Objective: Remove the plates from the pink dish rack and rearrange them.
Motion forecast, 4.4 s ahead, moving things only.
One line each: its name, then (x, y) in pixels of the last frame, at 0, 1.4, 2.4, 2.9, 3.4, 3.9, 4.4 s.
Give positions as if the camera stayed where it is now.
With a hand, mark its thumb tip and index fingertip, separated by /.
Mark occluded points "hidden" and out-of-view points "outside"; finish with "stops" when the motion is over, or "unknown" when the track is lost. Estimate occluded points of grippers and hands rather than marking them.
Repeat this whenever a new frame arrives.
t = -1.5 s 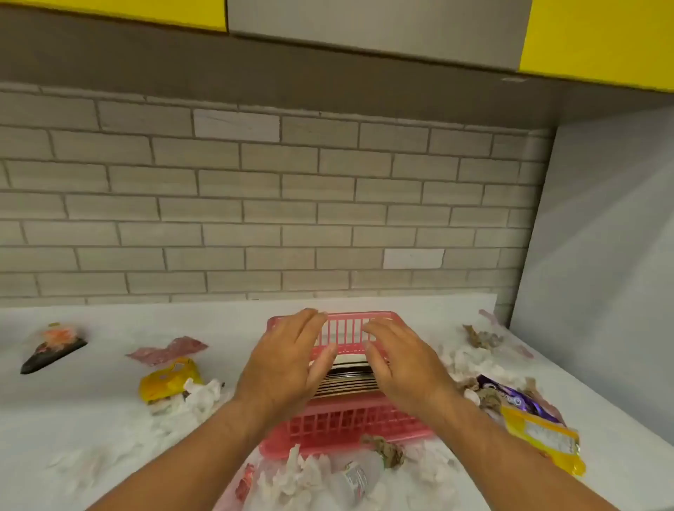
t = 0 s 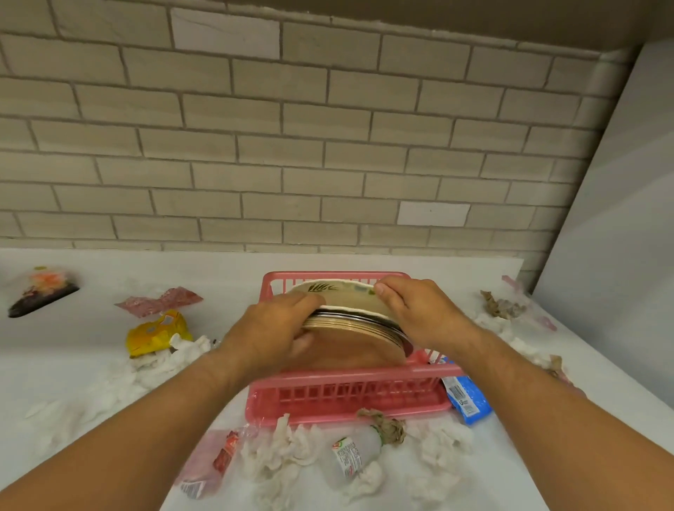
white leaf-patterned plate: (345, 292) (403, 283) (418, 296) (428, 295) (424, 298) (426, 296) (416, 304)
white leaf-patterned plate: (353, 309) (366, 284) (375, 290) (386, 290) (373, 292) (375, 283) (371, 258)
stack of tan plates: (342, 343) (330, 326) (351, 331) (364, 333) (339, 332) (336, 326) (325, 291)
left hand: (317, 329)/(331, 300) (316, 307)/(323, 299) (332, 319)/(335, 304) (339, 320)/(343, 309) (308, 314)/(321, 304) (312, 300)/(323, 289) (305, 262)/(313, 252)
right hand: (377, 283)/(380, 307) (423, 281)/(423, 272) (440, 301)/(444, 283) (446, 302)/(452, 283) (446, 303)/(451, 287) (442, 300)/(448, 285) (441, 273)/(470, 265)

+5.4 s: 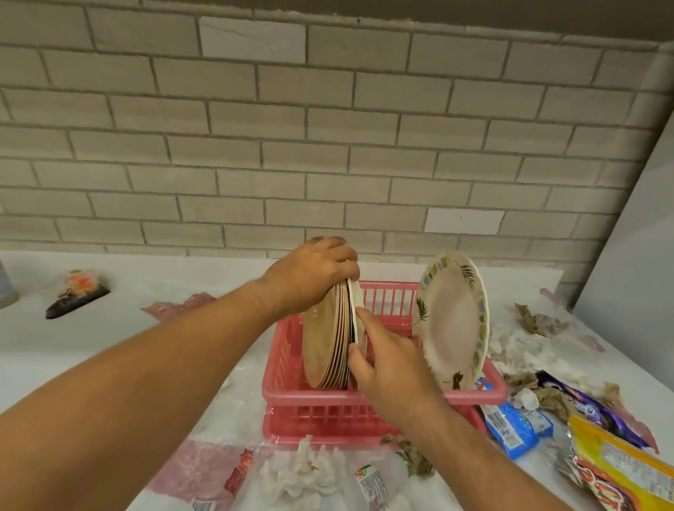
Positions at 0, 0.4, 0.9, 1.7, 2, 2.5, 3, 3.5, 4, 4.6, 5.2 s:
white leaf-patterned plate: (357, 314) (345, 308) (346, 306) (394, 288) (430, 288) (422, 319) (433, 322) (434, 320) (434, 320) (439, 307) (439, 307)
steel plate: hidden hidden (325, 326) (320, 314) (323, 316) (328, 320) (332, 328) (333, 326) (334, 325) (336, 324) (342, 299)
stack of tan plates: (325, 333) (315, 337) (311, 333) (311, 341) stops
left hand: (332, 284)/(355, 276) (306, 295)/(337, 246) (334, 273)/(332, 256) (324, 281)/(326, 257) (325, 281)/(327, 255) (325, 282)/(327, 259) (325, 281)/(327, 255) (328, 280)/(324, 257) (327, 279)/(324, 256) (321, 277)/(333, 258) (322, 278)/(322, 250)
right hand: (349, 341)/(349, 301) (345, 329)/(342, 299) (349, 322)/(353, 304) (419, 252)/(420, 245) (455, 260)/(458, 246) (452, 309)/(444, 279) (462, 309)/(463, 264) (465, 307)/(465, 267) (461, 312)/(465, 264) (342, 308)/(353, 292) (369, 277)/(374, 270)

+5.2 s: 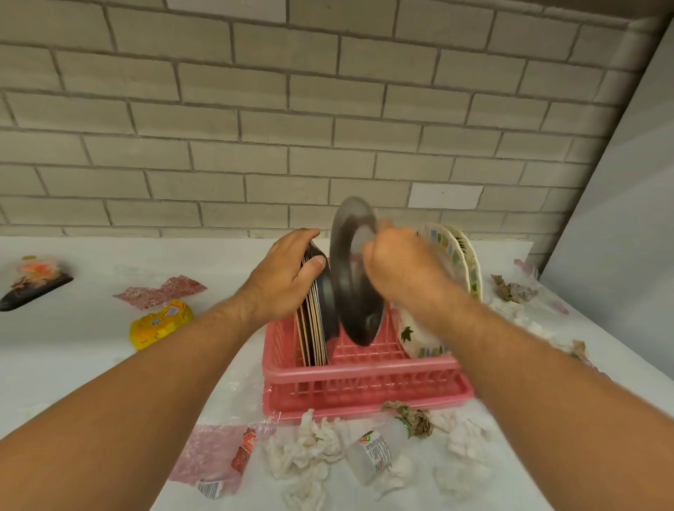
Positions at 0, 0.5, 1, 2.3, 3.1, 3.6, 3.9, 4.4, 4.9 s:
steel plate: (356, 271) (413, 281) (416, 294) (434, 330) stops
steel plate: (327, 300) (327, 295) (328, 300) (333, 268) (402, 268) (398, 294) stops
right hand: (370, 250)/(374, 243) (428, 250)/(429, 255) (437, 282)/(432, 254) (332, 285)/(335, 272) (425, 240)/(419, 240) (427, 264)/(417, 242) (429, 264)/(418, 242) (428, 266)/(419, 241) (416, 265)/(419, 237)

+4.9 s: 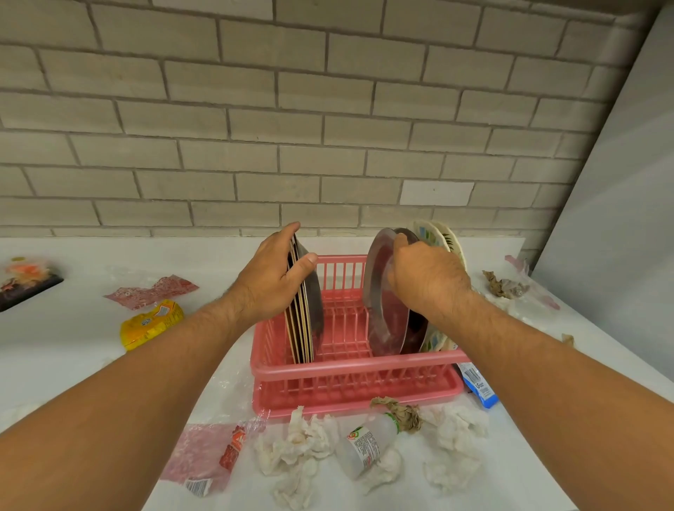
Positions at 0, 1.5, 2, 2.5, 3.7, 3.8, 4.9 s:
steel plate: (385, 293) (396, 327) stops
steel plate: (314, 298) (310, 289) (305, 266) (332, 270) (366, 295) (367, 295) (373, 332)
left hand: (312, 251)/(297, 218) (294, 246)/(296, 226) (295, 250)/(302, 232) (300, 252)/(300, 236) (301, 253)/(300, 235) (301, 253)/(300, 235) (298, 250)/(309, 234)
right hand: (403, 262)/(406, 234) (305, 278)/(305, 269) (312, 281)/(314, 282) (349, 219)/(350, 212) (386, 258)/(374, 244) (387, 256)/(375, 243) (323, 261)/(327, 257)

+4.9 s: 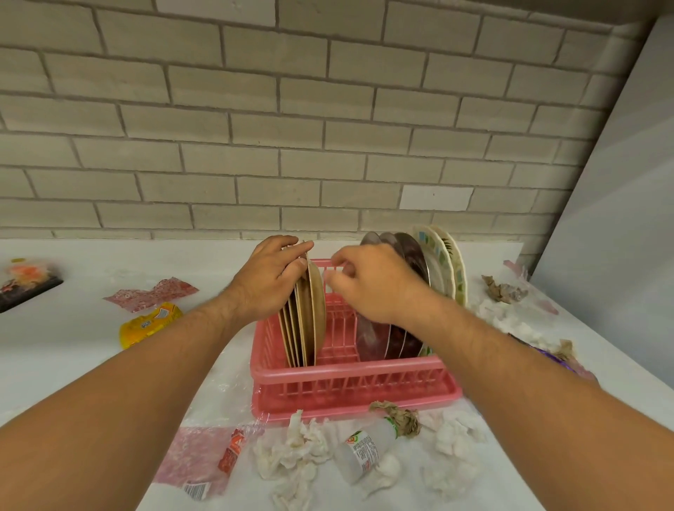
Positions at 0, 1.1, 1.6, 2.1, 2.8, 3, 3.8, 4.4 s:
tan plate: (317, 309) (349, 290) (352, 280) (354, 303) (375, 267) stops
tan plate: hidden (309, 313) (308, 313) (309, 313) (317, 313) (315, 319) (343, 266) (338, 287)
right hand: (323, 265)/(328, 261) (368, 281)/(363, 244) (373, 270)/(367, 229) (375, 292)/(367, 264) (315, 276)/(326, 273) (300, 288)/(305, 264) (362, 264)/(367, 252) (362, 279)/(360, 268)

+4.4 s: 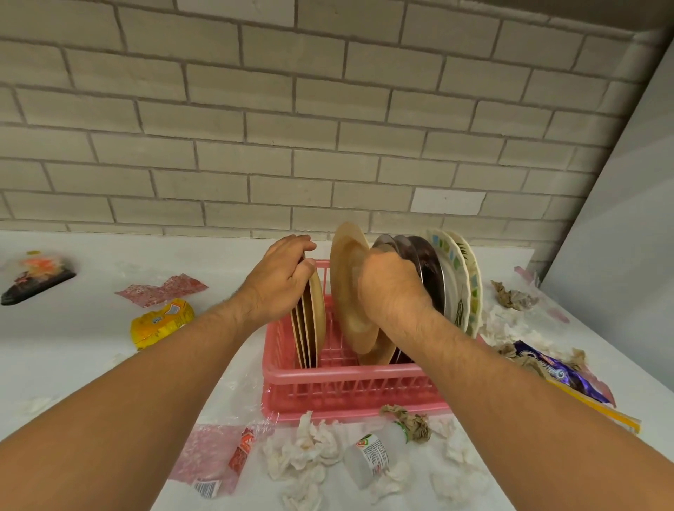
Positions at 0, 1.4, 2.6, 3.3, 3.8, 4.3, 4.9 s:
tan plate: (353, 289) (361, 307) (366, 306) stops
right hand: (377, 282)/(374, 271) (377, 313)/(383, 269) (371, 308)/(377, 273) (385, 317)/(382, 311) (385, 321)/(382, 306) (379, 321)/(378, 302) (385, 312)/(383, 304)

